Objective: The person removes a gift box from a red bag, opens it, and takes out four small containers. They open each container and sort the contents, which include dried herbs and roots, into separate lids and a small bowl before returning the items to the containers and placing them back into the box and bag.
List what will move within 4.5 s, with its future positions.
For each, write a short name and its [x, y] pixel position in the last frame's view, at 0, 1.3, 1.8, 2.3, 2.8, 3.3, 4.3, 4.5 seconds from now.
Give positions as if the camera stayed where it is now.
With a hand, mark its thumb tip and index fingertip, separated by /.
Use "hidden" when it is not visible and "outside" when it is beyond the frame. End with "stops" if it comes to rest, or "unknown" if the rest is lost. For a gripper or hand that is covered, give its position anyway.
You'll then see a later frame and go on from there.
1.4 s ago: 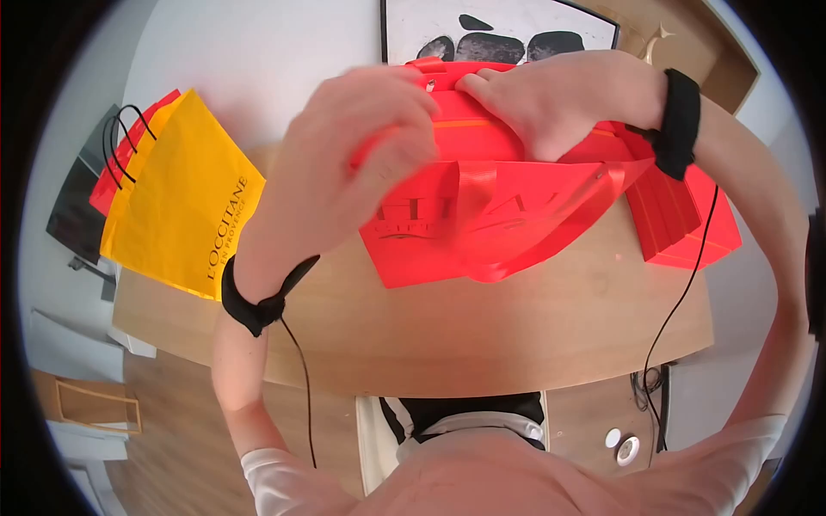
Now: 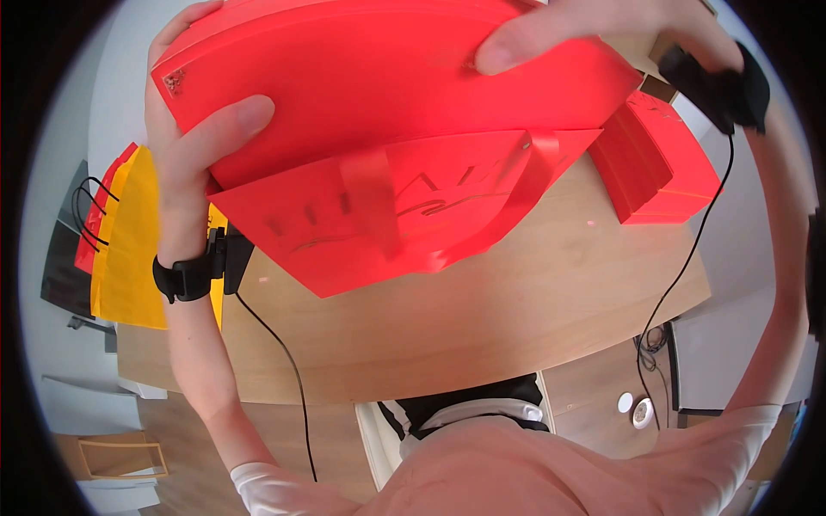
red gift bag with ribbon handles: [407, 206] [407, 206] [407, 206] [407, 206] [407, 206] [407, 206] [453, 213] [447, 211]
red gift box lid: [394, 77] [366, 79] [364, 77] [371, 69] [378, 62] [404, 55] [506, 38] [509, 41]
left hand: [233, 104]/[216, 14] [91, 94]/[125, 60] [116, 89]/[142, 50] [136, 104]/[166, 68] [133, 89]/[164, 57] [185, 24]/[221, 16] [291, 175]/[312, 175] [284, 168]/[302, 155]
right hand: [513, 137]/outside [640, 19]/outside unknown

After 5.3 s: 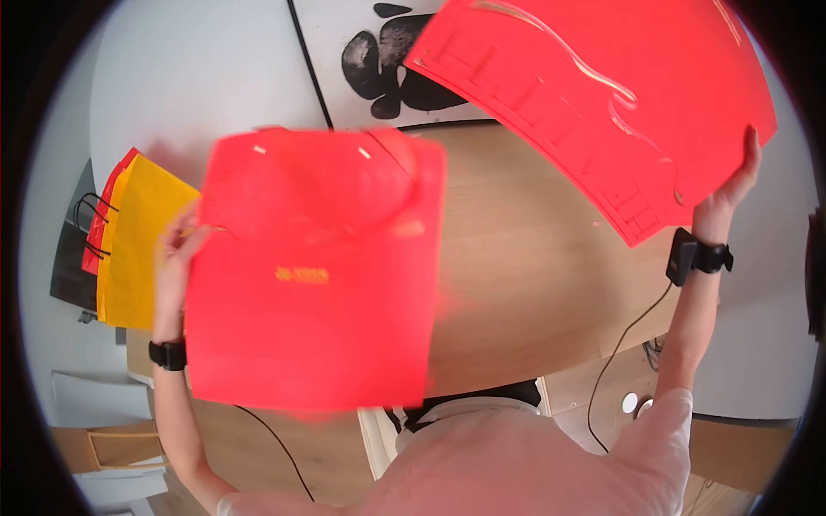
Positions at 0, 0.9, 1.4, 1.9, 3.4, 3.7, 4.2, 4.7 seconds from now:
red gift bag with ribbon handles: [312, 271] [154, 221] [142, 223] stops
red gift box lid: [619, 84] [497, 148] [442, 217] [427, 235] [410, 266] [409, 263] [417, 264] [425, 257]
left hand: [202, 229]/[199, 204] [133, 261]/[82, 278] [229, 329]/[213, 281] [289, 245]/[310, 253] [277, 253]/[304, 276] [278, 253]/[305, 279] [285, 255]/[305, 279] [290, 250]/[307, 267]
right hand: [749, 130]/[730, 107] [650, 112]/[623, 101] [571, 120]/[538, 126] [550, 129]/[524, 147] [523, 175]/[537, 211] [529, 166]/[539, 213] [539, 175]/[552, 221] [554, 153]/[552, 201]

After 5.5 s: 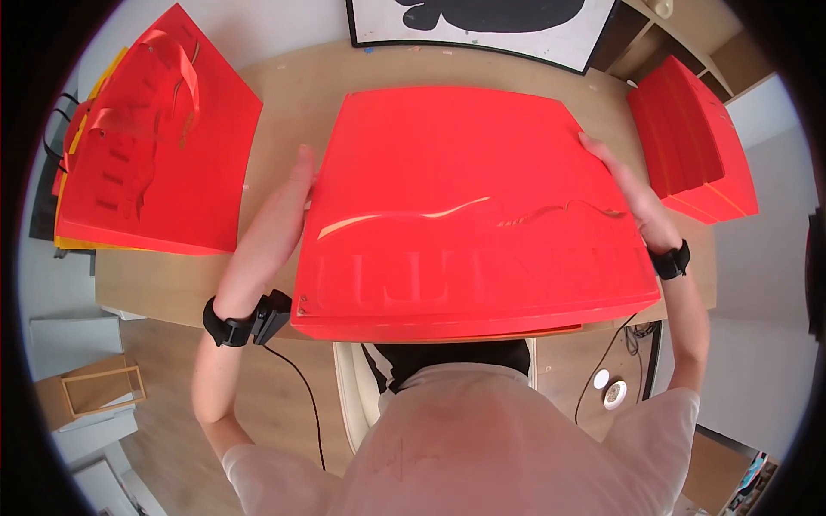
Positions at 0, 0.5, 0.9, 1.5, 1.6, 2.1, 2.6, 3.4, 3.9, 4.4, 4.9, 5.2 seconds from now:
red gift box lid: [467, 200] [467, 41] [464, 21] [452, 21] [450, 22] [444, 9] [440, 14] [458, 37] stops
orange gift box base: [465, 335] [465, 335] [465, 335] [465, 335] [465, 335] [465, 335] [465, 335] [457, 214] [463, 224] stops
left hand: [304, 147]/[338, 169] [284, 90]/[316, 89] [363, 47]/[355, 54] [370, 17]/[368, 18] [369, 17]/[366, 18] [363, 4]/[357, 3] [365, 12]/[367, 10] [355, 120]/[362, 107] [357, 104]/[363, 88] [452, 195]/[433, 117] [444, 194]/[414, 115] [431, 183]/[416, 98]
right hand: [593, 143]/[569, 138] [588, 115]/[588, 131] [557, 66]/[568, 89] [544, 12]/[528, 24] [543, 10]/[529, 19] outside/[519, 5] outside/[518, 16] [546, 128]/[543, 147] [550, 124]/[544, 138] [553, 125]/[548, 135] [548, 121]/[542, 132] [552, 117]/[550, 122]

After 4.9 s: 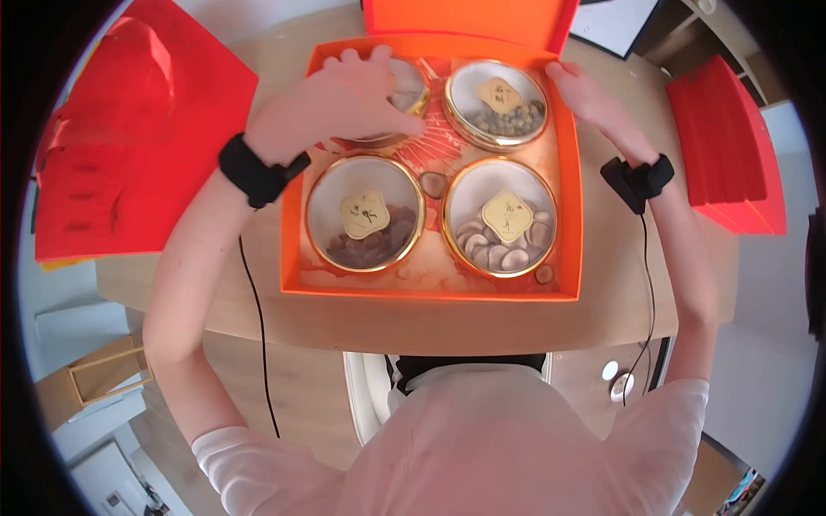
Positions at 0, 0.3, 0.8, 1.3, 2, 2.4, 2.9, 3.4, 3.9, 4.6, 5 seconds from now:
round container of root slices: [377, 106] [382, 101] [380, 98] [380, 100] [433, 89] [598, 166] [626, 219] [631, 227] [627, 238] [631, 236] [623, 223]
clear gold-rimmed container lid: [379, 94] [387, 90] [384, 85] [384, 85] [430, 69] [594, 149] [647, 189] [655, 125] [605, 149] [593, 152] [588, 153]
left hand: [414, 136]/[382, 55] [401, 127]/[385, 39] [395, 125]/[384, 37] [419, 137]/[380, 44] [397, 203]/[372, 81] [492, 203]/[481, 72] [600, 197]/[571, 98] [666, 184]/[623, 99] [592, 168]/[604, 107] [571, 222]/[592, 200] [531, 267]/[531, 267]
right hand: [542, 60]/[538, 77] [550, 62]/[550, 72] [551, 61]/[556, 60] [555, 64]/[562, 61] [563, 48]/[549, 43] [647, 97]/[549, 93] [680, 180]/[600, 185] [668, 203]/[615, 201] [668, 222]/[614, 218] [666, 222]/[621, 217] [657, 214]/[616, 205]

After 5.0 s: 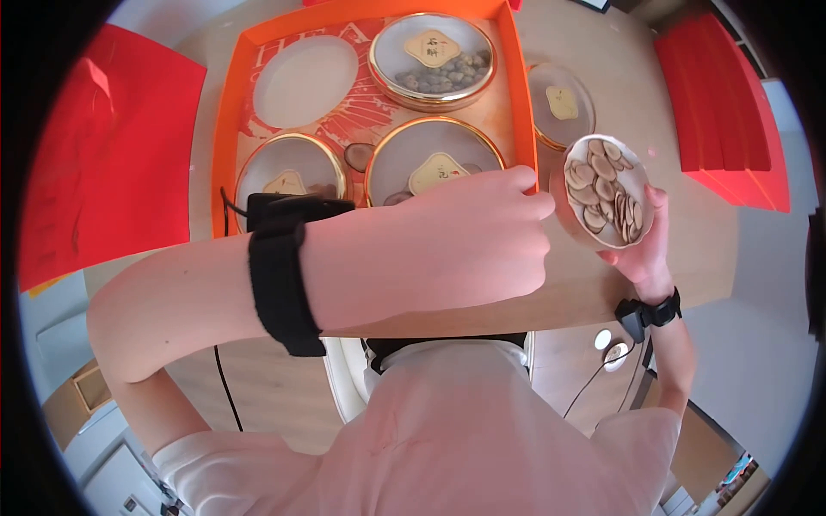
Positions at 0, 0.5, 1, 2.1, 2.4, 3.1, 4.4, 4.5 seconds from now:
round container of root slices: [603, 192] [605, 202] [609, 200] [610, 202] [604, 194] [600, 194] [563, 218] [562, 223]
left hand: [468, 259]/[467, 260] [481, 270]/[473, 270] [481, 253]/[477, 255] [394, 87]/[390, 65] [336, 172]/[334, 145] [337, 158]/[326, 142] [476, 271]/[508, 250] [473, 272]/[508, 250]
right hand: [648, 182]/[596, 169] [650, 185]/[597, 175] [650, 194]/[593, 181] [669, 180]/[613, 157] [669, 176]/[613, 151] [664, 170]/[588, 156] [594, 209]/[585, 210] [598, 204]/[610, 197]

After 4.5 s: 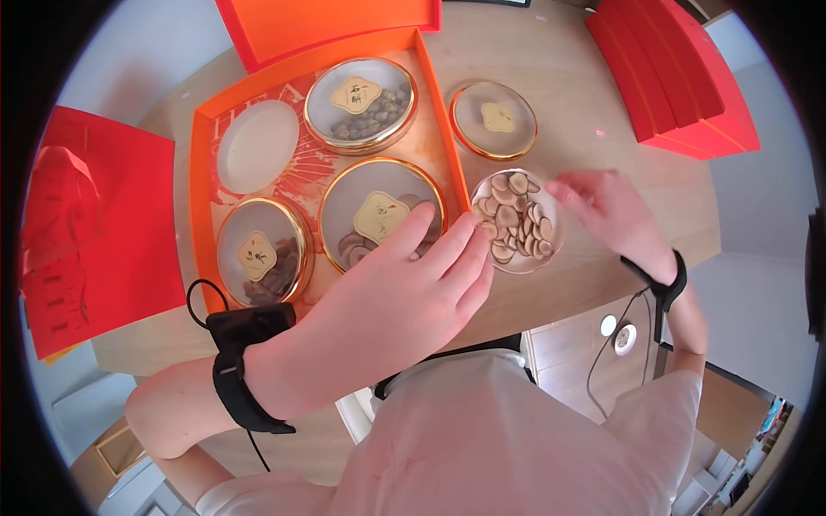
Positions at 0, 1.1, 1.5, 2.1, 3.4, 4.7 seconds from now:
clear gold-rimmed container lid: [494, 120] [520, 72] [487, 101] stops
small bunch of dried root slices: hidden hidden hidden hidden [531, 217] [524, 201]
left hand: [435, 285]/[463, 260] [299, 141]/[301, 97] [265, 185]/[277, 149] [435, 204]/[423, 159] [448, 145]/[431, 110] [193, 176]/[204, 161]
right hand: [550, 196]/[565, 187] [535, 55]/[538, 63] [531, 85]/[530, 79] [513, 239]/[517, 164] [533, 242]/[528, 194] [528, 211]/[521, 189]

